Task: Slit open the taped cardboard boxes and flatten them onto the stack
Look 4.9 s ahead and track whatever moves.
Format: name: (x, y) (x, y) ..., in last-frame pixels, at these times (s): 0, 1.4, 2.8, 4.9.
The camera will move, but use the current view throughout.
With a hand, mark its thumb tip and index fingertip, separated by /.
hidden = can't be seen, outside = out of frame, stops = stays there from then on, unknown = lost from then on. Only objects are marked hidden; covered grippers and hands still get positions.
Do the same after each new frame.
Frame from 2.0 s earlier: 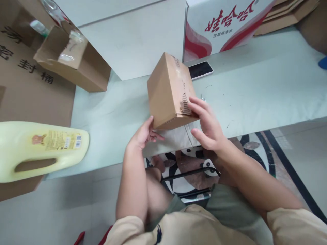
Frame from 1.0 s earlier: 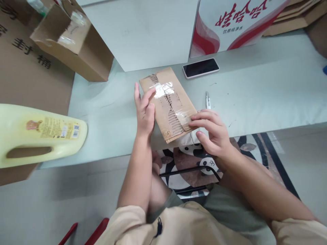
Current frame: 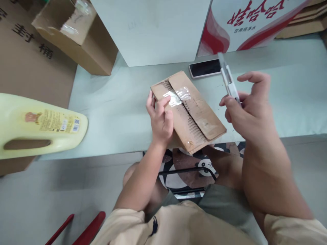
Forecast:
small taped cardboard box: (188, 114) (169, 102) (181, 97) (190, 139)
white utility knife: (229, 82) hidden hidden (214, 109)
left hand: (167, 113)/(169, 99) (149, 99)/(149, 93) (156, 113)/(158, 106) unknown

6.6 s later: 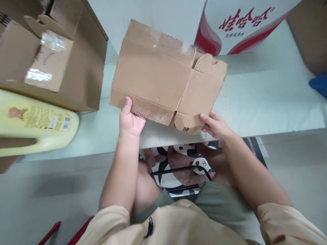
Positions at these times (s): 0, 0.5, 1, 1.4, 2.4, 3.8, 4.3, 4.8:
small taped cardboard box: (168, 78) outside outside outside hidden hidden hidden hidden
cardboard box with clear tape patches: (54, 68) (54, 68) (54, 68) (54, 68) (154, 113) (182, 110) (187, 84) (173, 112)
left hand: (128, 94)/(136, 96) (137, 102)/(139, 104) (139, 98)/(142, 102) (92, 108)/(97, 115) (69, 108)/(73, 97) (149, 100)/(148, 97) (157, 100)/(171, 116) (156, 106)/(145, 87)
right hand: (199, 115)/(199, 118) (307, 117)/(311, 123) (283, 66)/(282, 65) (184, 82)/(181, 79) (176, 128)/(181, 128) (220, 117)/(217, 100) (215, 127)/(208, 97) (199, 130)/(191, 123)

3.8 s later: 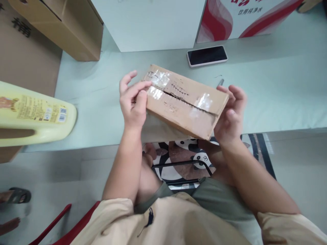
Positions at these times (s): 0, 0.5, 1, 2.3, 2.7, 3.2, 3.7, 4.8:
cardboard box with clear tape patches: (183, 102) (188, 73) (173, 104) (177, 105) stops
white utility knife: (221, 83) (221, 83) (221, 83) (227, 66) (264, 95) (255, 106) (242, 119) (242, 129)
left hand: (144, 90)/(144, 87) (153, 90)/(170, 109) (150, 97)/(139, 75) (155, 101)/(149, 81) (155, 101)/(150, 87) (156, 103)/(153, 88) stops
right hand: (224, 110)/(222, 90) (217, 121)/(211, 87) (198, 124)/(191, 116) (239, 86)/(238, 74) (289, 98)/(291, 98) (268, 110)/(282, 109) (245, 114)/(253, 110) (220, 115)/(209, 122)

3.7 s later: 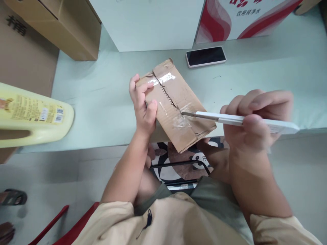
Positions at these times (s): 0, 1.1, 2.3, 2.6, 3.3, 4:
cardboard box with clear tape patches: (176, 105) (177, 106) (179, 108) (180, 106) (176, 97) (172, 86)
white utility knife: (240, 120) (240, 130) (252, 124) (262, 124) (218, 107) (215, 108)
right hand: (243, 116)/(251, 112) (219, 117)/(207, 123) (225, 114)/(215, 120) (234, 112)/(223, 120) (209, 114)/(212, 98) (201, 120)/(212, 99)

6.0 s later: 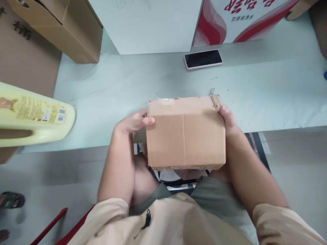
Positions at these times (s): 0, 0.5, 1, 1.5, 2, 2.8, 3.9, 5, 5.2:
cardboard box with clear tape patches: (185, 134) (173, 112) (178, 97) (175, 80) (168, 96) (182, 105) outside hidden hidden
narrow cardboard box with notched flaps: (64, 29) (64, 29) (64, 29) (64, 29) (64, 29) (64, 29) (64, 29) (24, 44) (38, 46)
left hand: (154, 119)/(160, 115) (135, 92)/(139, 89) (134, 87)/(143, 87) (126, 85)/(140, 85) (119, 88)/(137, 87) (143, 96)/(142, 92) (153, 94)/(152, 99) (94, 88)/(93, 96) (93, 89)/(92, 97)
right hand: (218, 106)/(201, 110) (223, 94)/(216, 89) (202, 102)/(208, 90) (178, 124)/(181, 114) (176, 136)/(176, 132) unknown

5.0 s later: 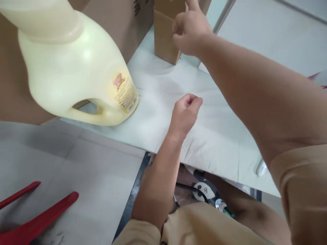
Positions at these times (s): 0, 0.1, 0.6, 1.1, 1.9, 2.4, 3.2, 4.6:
narrow cardboard box with notched flaps: (171, 31) (167, 34) (238, 112) outside outside (323, 164) (313, 157) (304, 152)
smartphone in a pale case: (280, 111) (280, 111) (280, 111) (280, 111) (280, 111) (280, 111) hidden (269, 110)
left hand: (201, 99)/(198, 106) (199, 99)/(196, 106) (181, 93)/(174, 87) (265, 134)/(263, 103) (261, 130)/(244, 116) (254, 127)/(250, 116) (240, 121)/(251, 119) (241, 119)/(250, 118)
right hand: (201, 56)/(195, 73) (185, 29)/(182, 42) (294, 143)/(278, 153) outside (300, 178)/outside (299, 179)/(293, 163) unknown

